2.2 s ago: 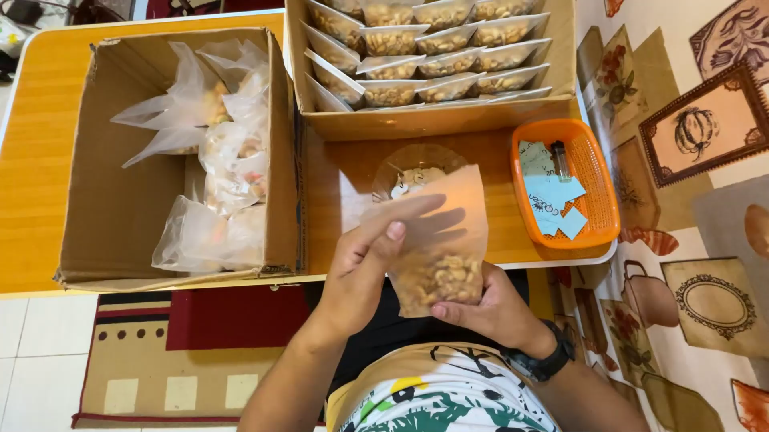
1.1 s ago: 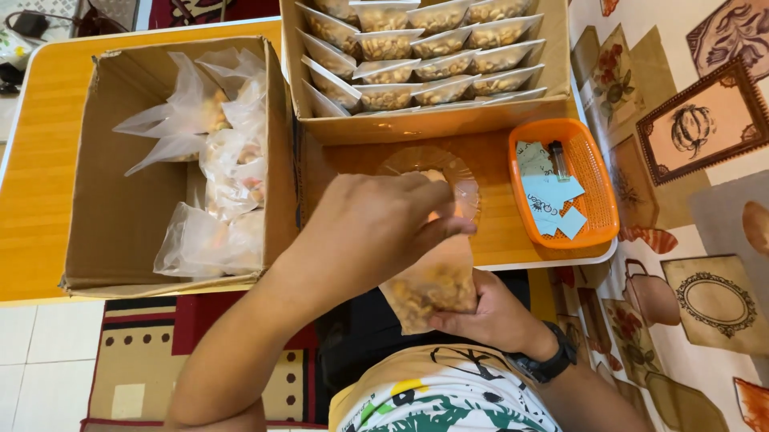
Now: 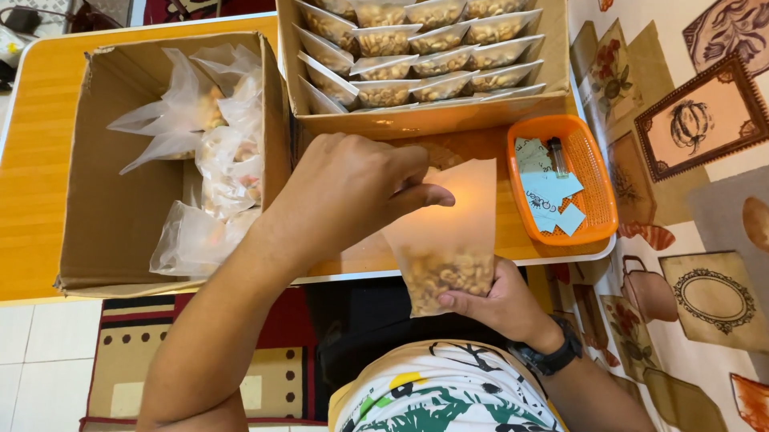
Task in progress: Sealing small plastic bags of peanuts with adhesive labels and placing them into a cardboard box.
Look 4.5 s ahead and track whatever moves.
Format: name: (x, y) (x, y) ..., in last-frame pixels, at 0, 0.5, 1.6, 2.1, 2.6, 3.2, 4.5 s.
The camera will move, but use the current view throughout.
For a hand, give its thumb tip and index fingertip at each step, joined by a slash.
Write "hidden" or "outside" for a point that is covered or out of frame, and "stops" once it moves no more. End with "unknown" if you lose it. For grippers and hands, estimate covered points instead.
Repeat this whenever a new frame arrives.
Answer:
clear plastic bag of peanuts: (445, 240) (452, 229) (468, 213) (440, 242) (449, 253) (434, 244) (480, 253)
left hand: (447, 195)/(440, 159) (366, 132)/(356, 126) (437, 324)/(444, 264) (453, 306)/(453, 279) (445, 309)/(445, 280) (439, 311)/(437, 283) (472, 318)/(477, 287)
right hand: (439, 299)/(435, 272) (443, 296)/(440, 273) (436, 284)/(449, 243) (426, 276)/(429, 269) (459, 233)/(450, 209) (478, 238)/(486, 228) (540, 194)/(543, 184)

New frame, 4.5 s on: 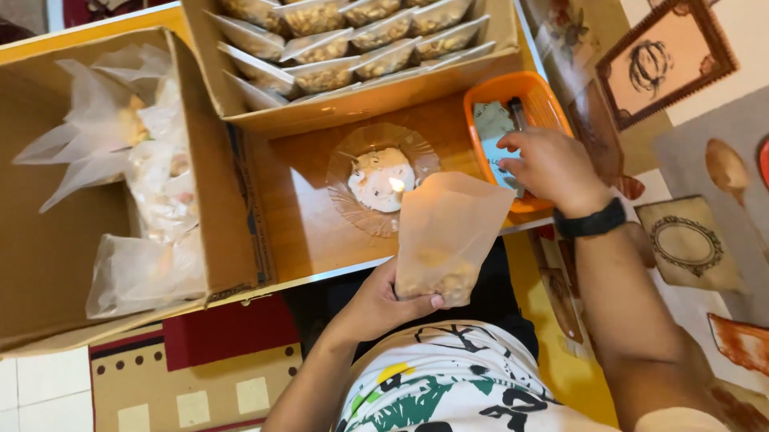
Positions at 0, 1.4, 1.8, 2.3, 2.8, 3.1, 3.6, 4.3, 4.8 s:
clear plastic bag of peanuts: (445, 238) (422, 244) (409, 241) (400, 242) (382, 253) (381, 255) (380, 263) (369, 249) (367, 253)
light blue printed paper label: (509, 175) (455, 182) (436, 194) (413, 229) (392, 259) (388, 274) (393, 282) (380, 265) (388, 286)
left hand: (444, 307)/(446, 273) (420, 302)/(414, 257) (406, 298)/(399, 251) (402, 294)/(395, 243) (402, 299)/(397, 262) (400, 300)/(392, 262) (377, 299)/(392, 264) (372, 277)/(380, 263) (366, 280)/(384, 253)
right hand: (504, 161)/(506, 149) (486, 175)/(478, 168) (459, 186)/(457, 181) (426, 218)/(423, 224) (408, 232)/(422, 253) (390, 263)/(378, 246) (387, 266)/(422, 265) (393, 270)/(394, 259) (395, 270)/(398, 278)

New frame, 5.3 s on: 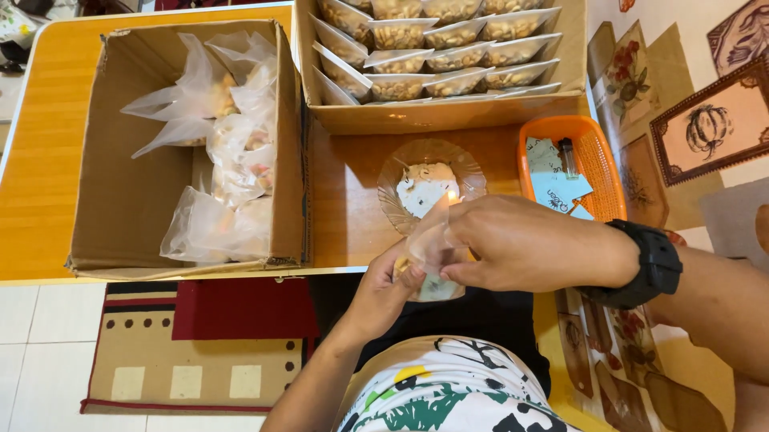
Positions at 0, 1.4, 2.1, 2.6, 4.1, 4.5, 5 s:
clear plastic bag of peanuts: (433, 250) (451, 298) (400, 248) (431, 259) (447, 256) (456, 264) (450, 254)
light blue printed paper label: (437, 286) (422, 341) (405, 302) (428, 305) (451, 296) (456, 283) (452, 280)
left hand: (424, 267)/(436, 259) (412, 323)/(431, 317) (373, 292)/(411, 272) (408, 288)/(425, 289) (440, 295)/(439, 281) (424, 279)/(435, 251) (406, 248)/(403, 235)
right hand: (444, 271)/(448, 274) (425, 247)/(406, 245) (483, 249)/(436, 178) (509, 223)/(488, 212) (497, 248)/(491, 240) (506, 248)/(499, 238) (513, 230)/(509, 222)

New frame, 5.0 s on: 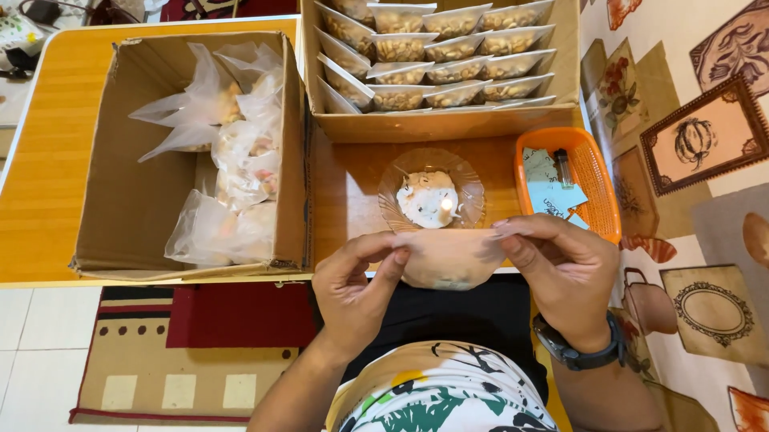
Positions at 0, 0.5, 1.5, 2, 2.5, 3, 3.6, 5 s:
clear plastic bag of peanuts: (448, 258) (447, 265) (440, 270) (440, 274) (437, 268) (442, 272) (446, 267) (427, 266)
left hand: (406, 251)/(403, 239) (403, 261)/(400, 251) (394, 263)/(391, 253) (389, 264)/(388, 255) (384, 251)/(385, 245) (383, 257)/(386, 269) (398, 270)/(397, 255) (416, 271)/(418, 257)
right hand: (509, 235)/(505, 228) (506, 242)/(504, 232) (502, 244)/(504, 234) (500, 247)/(505, 236) (504, 237)/(503, 230) (499, 255)/(497, 250) (504, 264)/(494, 251) (437, 274)/(436, 270)

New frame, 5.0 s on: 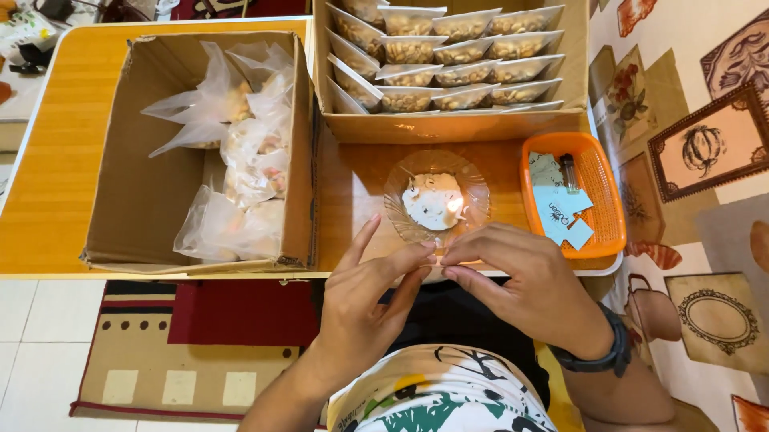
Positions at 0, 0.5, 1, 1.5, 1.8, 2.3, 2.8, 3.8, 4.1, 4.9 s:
clear plastic bag of peanuts: (437, 263) (437, 275) (436, 274) (444, 264) (448, 268) (448, 264) (451, 254) (441, 277) (438, 274) (439, 269)
left hand: (427, 267)/(429, 253) (438, 273)/(435, 269) (422, 271)/(424, 273) (407, 260)/(409, 262) (406, 260)/(414, 257) (400, 257)/(410, 261) (414, 254)/(413, 246) (434, 271)/(430, 275) (428, 269)/(436, 267) (402, 261)/(409, 261)
right hand: (447, 271)/(446, 267) (448, 270)/(448, 264) (458, 273)/(455, 261) (495, 253)/(494, 240) (502, 256)/(504, 243) (513, 251)/(508, 249) (502, 248)/(502, 237) (446, 281)/(444, 264) (446, 275)/(444, 262) (493, 256)/(494, 246)

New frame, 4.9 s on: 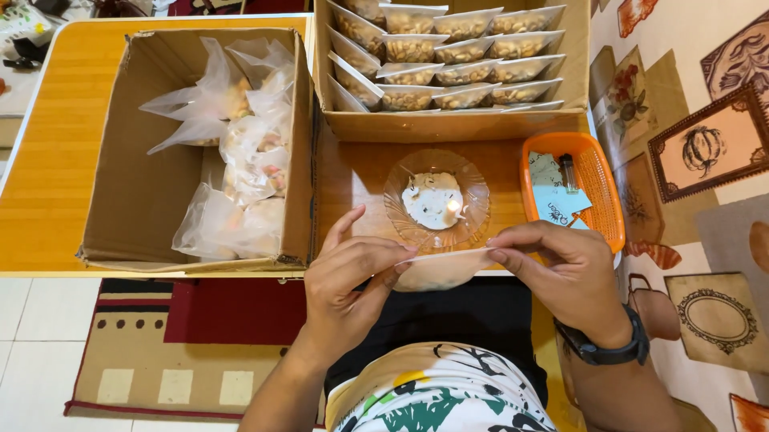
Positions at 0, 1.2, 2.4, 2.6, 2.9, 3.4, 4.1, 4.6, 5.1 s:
clear plastic bag of peanuts: (441, 269) (453, 262) (441, 278) (444, 274) (441, 259) (443, 261) (451, 259) (452, 262) (456, 254)
left hand: (404, 260)/(412, 260) (413, 267)/(413, 264) (445, 285)/(443, 272) (420, 268)/(437, 266) (406, 256)/(415, 248) (415, 251)/(422, 240) (407, 251)/(415, 247) (404, 254)/(414, 259) (418, 257)/(418, 253)
right hand: (495, 256)/(495, 245) (505, 268)/(499, 253) (451, 280)/(450, 272) (464, 274)/(463, 261) (494, 247)/(495, 241) (497, 241)/(501, 231) (505, 245)/(509, 235) (515, 247)/(512, 241) (510, 245)/(506, 237)

